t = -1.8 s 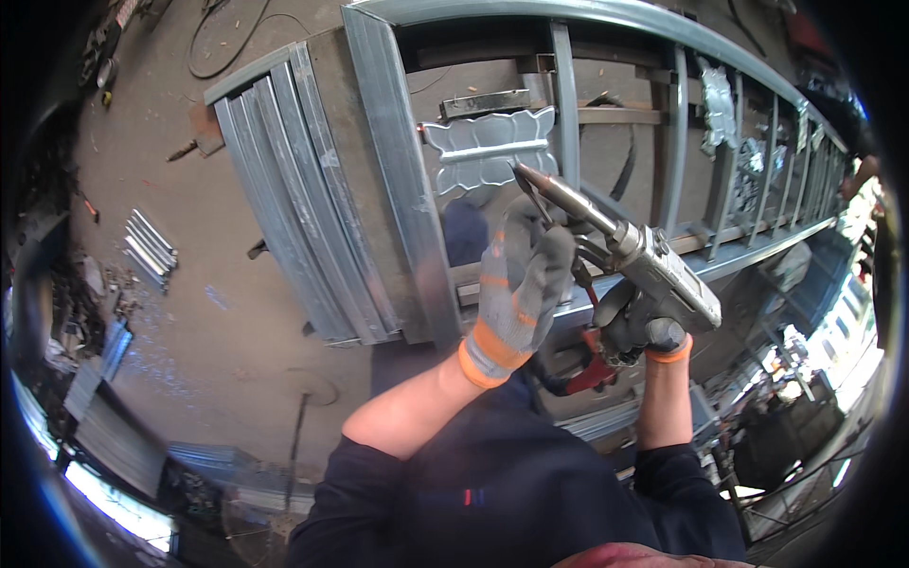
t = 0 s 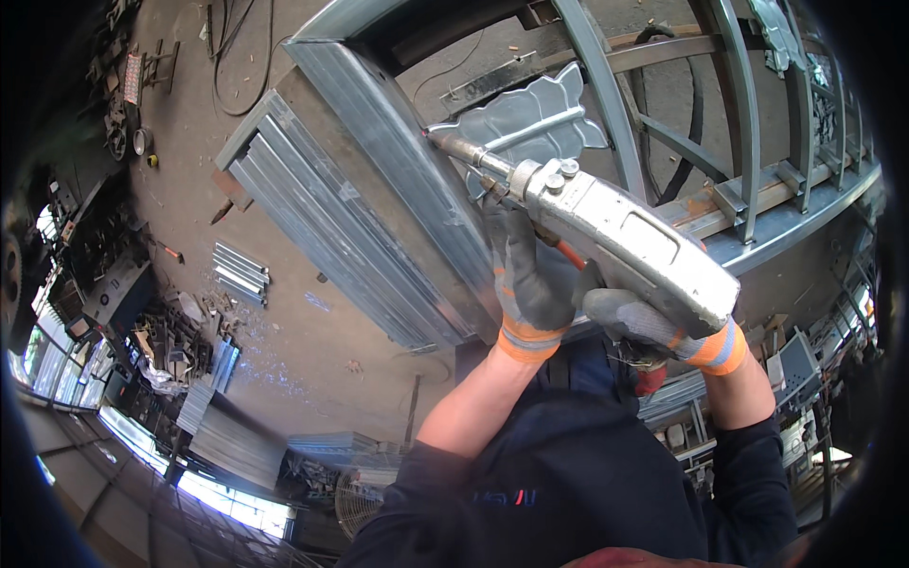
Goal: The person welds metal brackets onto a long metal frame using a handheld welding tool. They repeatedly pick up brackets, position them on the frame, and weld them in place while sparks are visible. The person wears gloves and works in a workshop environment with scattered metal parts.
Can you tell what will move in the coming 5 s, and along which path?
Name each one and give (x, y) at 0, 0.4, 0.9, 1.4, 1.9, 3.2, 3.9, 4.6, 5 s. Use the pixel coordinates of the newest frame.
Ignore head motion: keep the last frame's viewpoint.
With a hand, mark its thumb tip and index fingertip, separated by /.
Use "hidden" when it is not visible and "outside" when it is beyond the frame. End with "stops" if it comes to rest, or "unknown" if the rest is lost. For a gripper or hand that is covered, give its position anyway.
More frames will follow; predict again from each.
silver handheld welding gun: (604, 227) (591, 245) (587, 248) (588, 247) (590, 248) (613, 286) stops
left hand: (518, 222)/(532, 177) (520, 240)/(544, 201) (502, 225)/(542, 183) (505, 222)/(548, 182) (499, 230)/(533, 181) (558, 295)/(549, 237) (555, 288)/(545, 237) (552, 292)/(546, 239) (558, 299)/(542, 234)
right hand: (603, 318)/(589, 245) (576, 338)/(575, 244) (570, 345)/(568, 253) (576, 344)/(572, 247) (585, 355)/(580, 264) (604, 370)/(601, 275) (603, 365)/(601, 271) (601, 373)/(605, 281) (600, 371)/(605, 288)

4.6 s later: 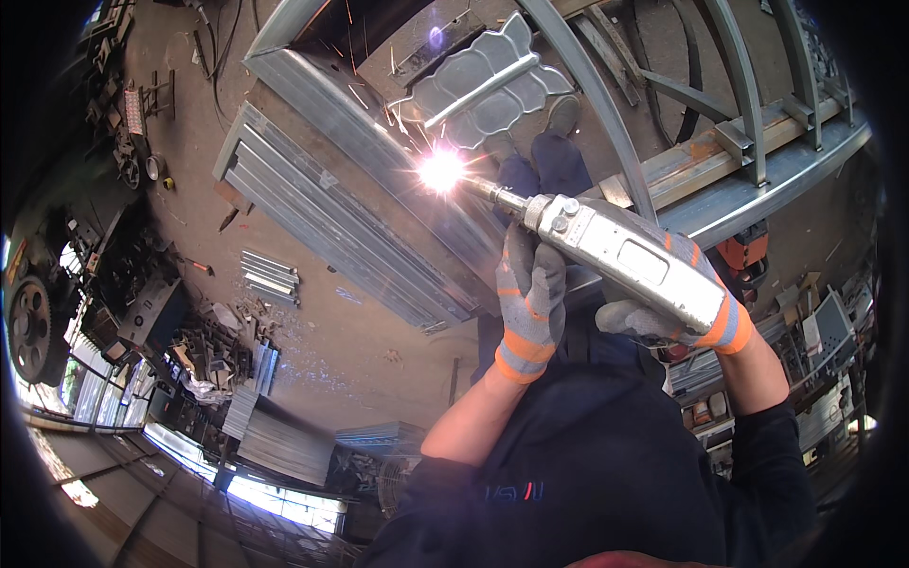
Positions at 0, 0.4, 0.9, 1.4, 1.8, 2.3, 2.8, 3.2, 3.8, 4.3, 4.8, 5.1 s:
silver handheld welding gun: (604, 246) (603, 247) (604, 246) (639, 255) (580, 197) (569, 204) (563, 205) (562, 210) (560, 209) (548, 237) (600, 255) (679, 254)
left hand: (542, 253)/(539, 201) (548, 260)/(533, 196) (545, 262)/(532, 204) (598, 299)/(589, 234) (611, 330)/(625, 288) (611, 337)/(621, 289) (608, 333)/(616, 288) (609, 331)/(623, 299) (610, 336)/(618, 292) (600, 348)/(610, 290) (605, 346)/(615, 286) (585, 259)/(598, 203)
right hand: (603, 338)/(591, 234) (603, 336)/(591, 241) (608, 332)/(595, 246) (630, 359)/(623, 236) (597, 300)/(574, 217) (584, 306)/(560, 226) (592, 311)/(549, 227) (596, 302)/(553, 220) (594, 297)/(553, 222) (563, 327)/(542, 214) (580, 330)/(574, 259) (635, 307)/(646, 245)

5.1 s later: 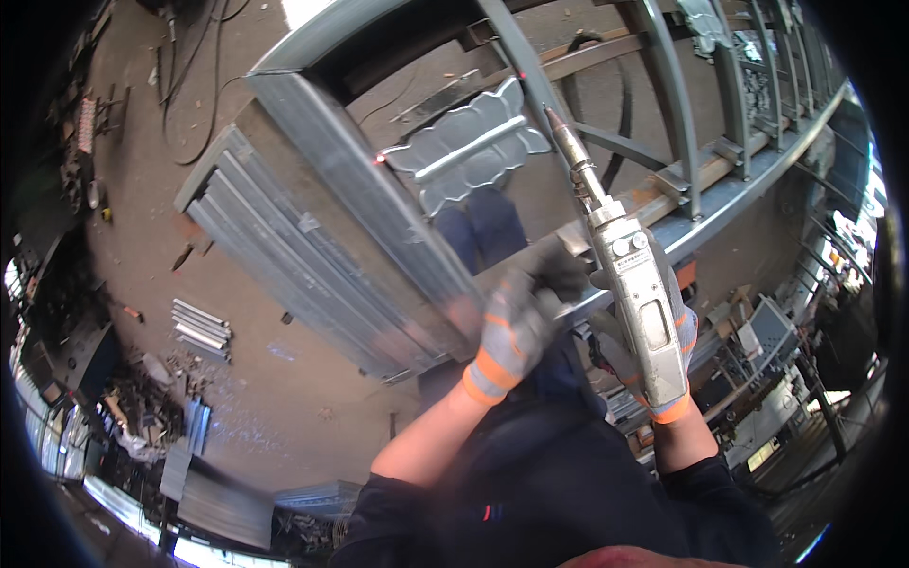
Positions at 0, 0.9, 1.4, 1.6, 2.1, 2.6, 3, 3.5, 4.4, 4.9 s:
silver handheld welding gun: (635, 284) (582, 264) (566, 261) (566, 258) (572, 259) (572, 257) (584, 300) (580, 317) stops
left hand: (553, 297)/(558, 248) (551, 311)/(563, 253) (548, 338)/(564, 263) (553, 342)/(562, 262) (550, 355)/(561, 259) (551, 354)/(560, 258) (542, 360)/(561, 239) (554, 363)/(560, 240) stops
right hand: (599, 334)/(606, 280) (566, 308)/(565, 272) (545, 328)/(563, 258) (544, 324)/(564, 256) (546, 329)/(562, 263) (548, 325)/(566, 257) (557, 350)/(578, 287) (563, 360)/(580, 304) stops

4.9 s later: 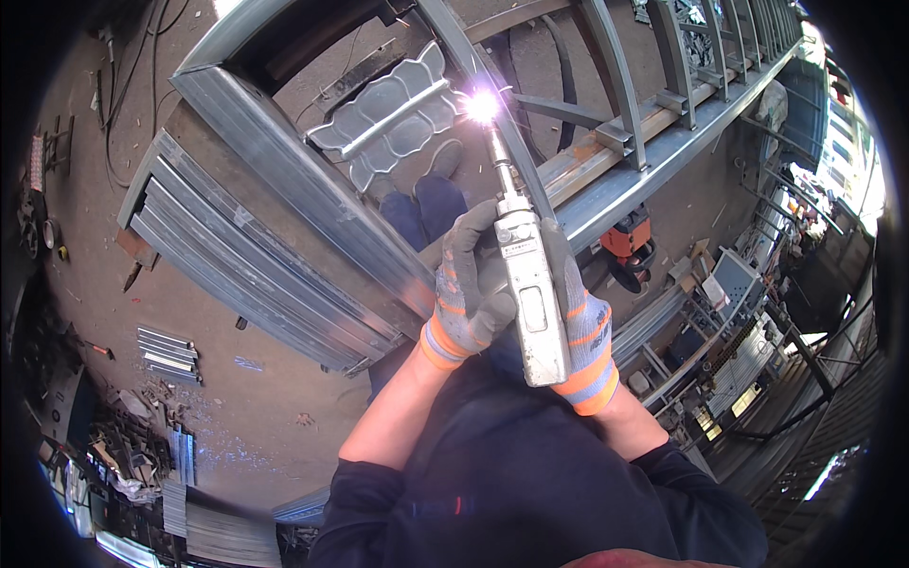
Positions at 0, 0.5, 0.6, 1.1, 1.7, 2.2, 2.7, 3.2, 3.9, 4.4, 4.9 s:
silver handheld welding gun: (525, 274) (540, 290) (558, 301) (786, 282) hidden hidden (806, 189) (801, 182) (795, 154) (815, 153) (802, 166)
embossed decorative metal bracket: outside outside outside outside outside outside outside outside outside outside (663, 42)
left hand: (513, 323)/(490, 202) (489, 298)/(485, 203) (486, 288)/(481, 204) (452, 210)/(442, 182) (641, 155)/(615, 108) (681, 123)/(678, 97) (681, 152)/(688, 133) (690, 153)/(695, 136) outside outside (632, 45)/(623, 34)
right hand: (516, 325)/(522, 266) (534, 329)/(536, 272) (556, 337)/(560, 279) (770, 314)/(777, 274) (841, 264)/(847, 260) unknown

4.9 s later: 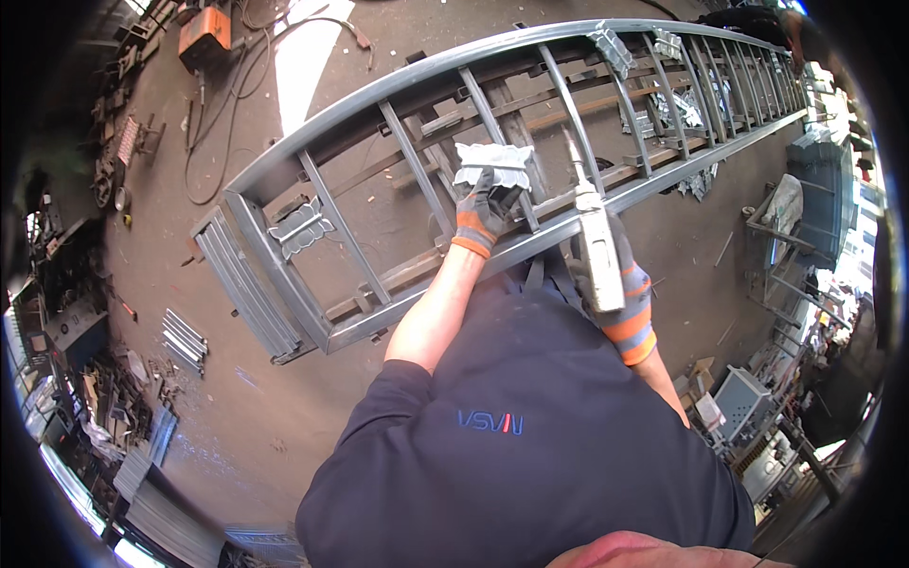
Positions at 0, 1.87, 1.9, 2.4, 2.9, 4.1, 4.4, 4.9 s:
silver handheld welding gun: (596, 239) (517, 210) (517, 211) (513, 202) (511, 198) stops
embossed decorative metal bracket: (493, 165) (458, 158) stops
left hand: (485, 171)/(489, 163) (467, 165)/(486, 168) stops
right hand: (578, 268)/(602, 216) (512, 245)/(516, 204) (513, 246)/(516, 206) (513, 234)/(513, 203) (510, 229)/(510, 199) stops

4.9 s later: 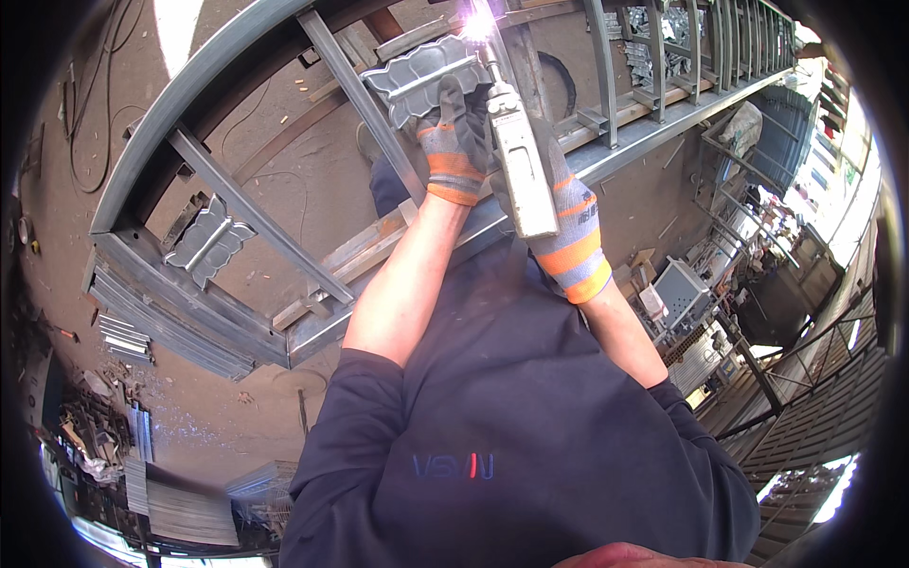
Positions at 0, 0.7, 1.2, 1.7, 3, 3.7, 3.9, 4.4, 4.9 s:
silver handheld welding gun: (517, 149) (537, 208) (526, 196) (525, 196) (526, 198) (489, 155) (482, 147) (475, 148) (485, 148)
left hand: (439, 84)/(468, 84) (441, 78)/(445, 70) (447, 78)/(443, 74) (436, 80)/(454, 85) (436, 108)/(454, 111) (372, 122)/(373, 117) (375, 118)/(378, 119) (373, 118)/(380, 120) (364, 122)/(376, 123)
right hand: (512, 199)/(515, 158) (533, 246)/(538, 205) (523, 236)/(534, 193) (521, 238)/(534, 197) (524, 236)/(531, 199) (501, 195)/(485, 124) (496, 189)/(480, 116) (491, 196)/(468, 133) (490, 196)/(476, 118)

